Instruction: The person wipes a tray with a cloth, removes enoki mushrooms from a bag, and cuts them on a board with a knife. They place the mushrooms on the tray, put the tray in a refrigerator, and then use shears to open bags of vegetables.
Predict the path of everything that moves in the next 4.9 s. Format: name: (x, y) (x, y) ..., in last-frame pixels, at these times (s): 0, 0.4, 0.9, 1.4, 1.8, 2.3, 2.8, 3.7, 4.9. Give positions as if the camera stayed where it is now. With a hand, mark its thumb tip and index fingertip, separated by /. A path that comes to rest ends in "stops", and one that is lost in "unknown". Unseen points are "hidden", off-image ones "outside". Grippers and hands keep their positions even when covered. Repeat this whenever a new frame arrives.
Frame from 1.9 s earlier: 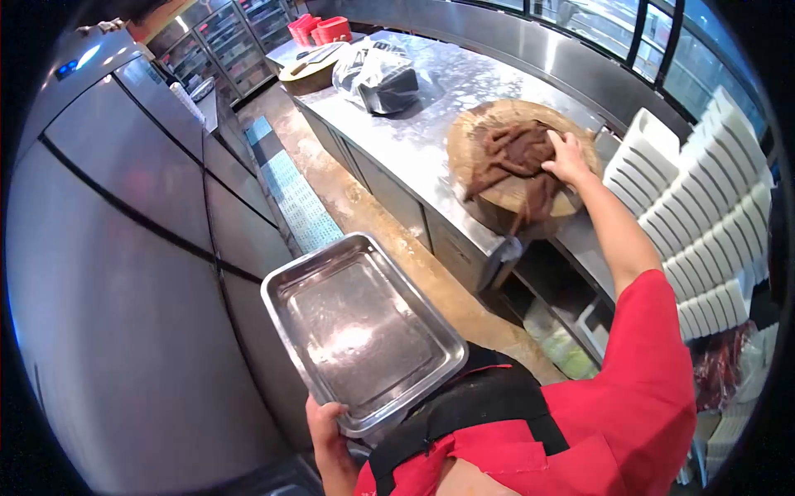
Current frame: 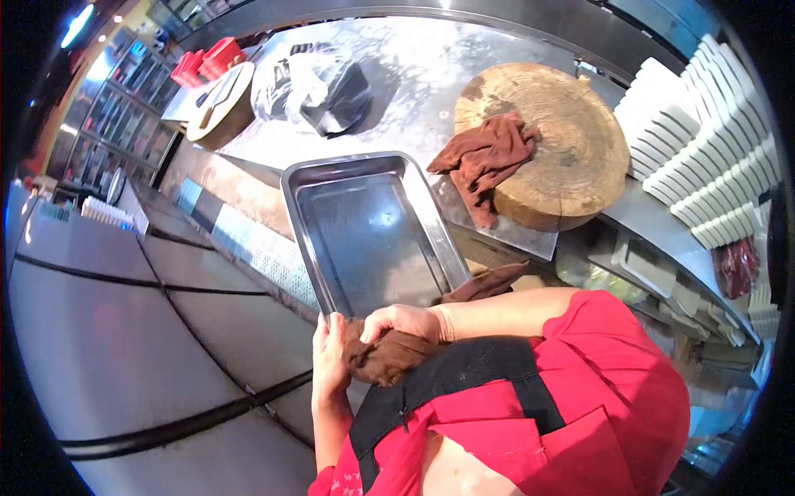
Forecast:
stainless steel tray: (370, 238) (361, 305) (336, 301) (278, 262) (243, 198) (286, 136) (316, 92) (322, 88) (322, 88)
dark brown cloth: (397, 351) (607, 98) (560, 154) stops
reddish-brown cloth: (484, 159) (484, 159) (486, 172) (565, 94) stops
clear plastic bag of mushroom packs: (313, 89) (313, 89) (313, 89) (313, 89) (309, 96) (330, 58) (356, 54) (339, 53) (312, 41)
left hand: (340, 316)/(346, 314) (337, 361)/(338, 348) (310, 357)/(311, 344) (249, 309)/(251, 298) (207, 226)/(212, 220) (231, 145)/(241, 141) (272, 85)/(271, 64) (336, 52)/(337, 54) (227, 70)/(234, 69)
right hand: (366, 340)/(363, 353) outside (506, 161)/(504, 142) (401, 63)/(410, 52) (286, 67)/(294, 57) (335, 4)/(334, 12) (349, 38)/(357, 34) (333, 27)/(338, 23) (238, 97)/(240, 95)

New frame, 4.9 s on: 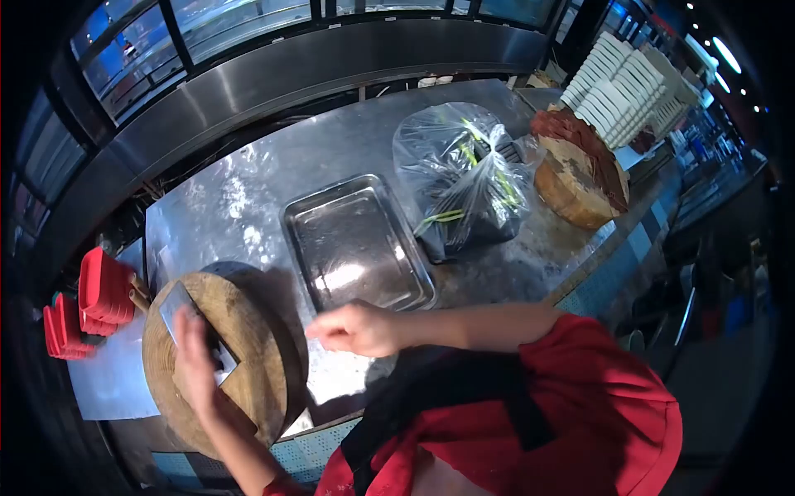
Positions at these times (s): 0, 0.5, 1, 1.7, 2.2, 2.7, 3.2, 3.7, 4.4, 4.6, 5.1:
clear plastic bag of mushroom packs: (462, 182) (497, 169) (487, 172) (476, 177) (464, 180) (469, 188) stops
blue-handled scissors: hidden (540, 181) (535, 174) (532, 170) (315, 321) (214, 349) (223, 346) (234, 344) (252, 339) stops
cleaver with wooden handle: (202, 337) (202, 337) (202, 337) (202, 337) (202, 337) (202, 337) (184, 368) (250, 266) (576, 203) (566, 209) (550, 223)
black and green mushroom pack: hidden hidden hidden hidden hidden hidden hidden hidden (522, 193) (514, 186) (503, 132)
left hand: (196, 325)/(197, 314) (512, 156)/(500, 145) (495, 171)/(484, 172) (499, 191)/(497, 197) (489, 291)/(488, 288) (354, 368)/(349, 362) (213, 421)/(200, 427) (327, 388)/(323, 359) (528, 192)/(512, 189) (523, 169)/(514, 174) (514, 95)/(500, 98)
right hand: (332, 357)/(318, 351) (556, 187)/(545, 162) (561, 178)/(555, 171) (533, 177)/(533, 180) (312, 344)/(313, 324) (247, 379)/(242, 374) (250, 354)/(240, 348) (298, 271)/(269, 297) (580, 217)/(573, 209) (574, 222)/(565, 217) (575, 244)/(573, 238)

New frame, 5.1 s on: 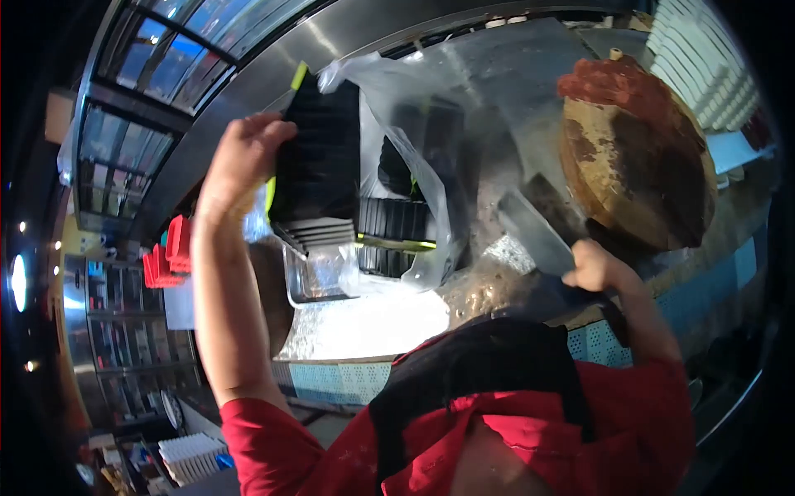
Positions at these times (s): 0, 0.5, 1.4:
cleaver with wooden handle: (544, 238) (568, 262) (631, 335)
black and green mushroom pack: (316, 161) (288, 311) (451, 301)
left hand: (290, 123)/(291, 127) (255, 322)/(256, 329) (425, 237)/(396, 237)
right hand: (568, 281)/(576, 269) (465, 282)/(465, 276) (591, 379)/(570, 359)

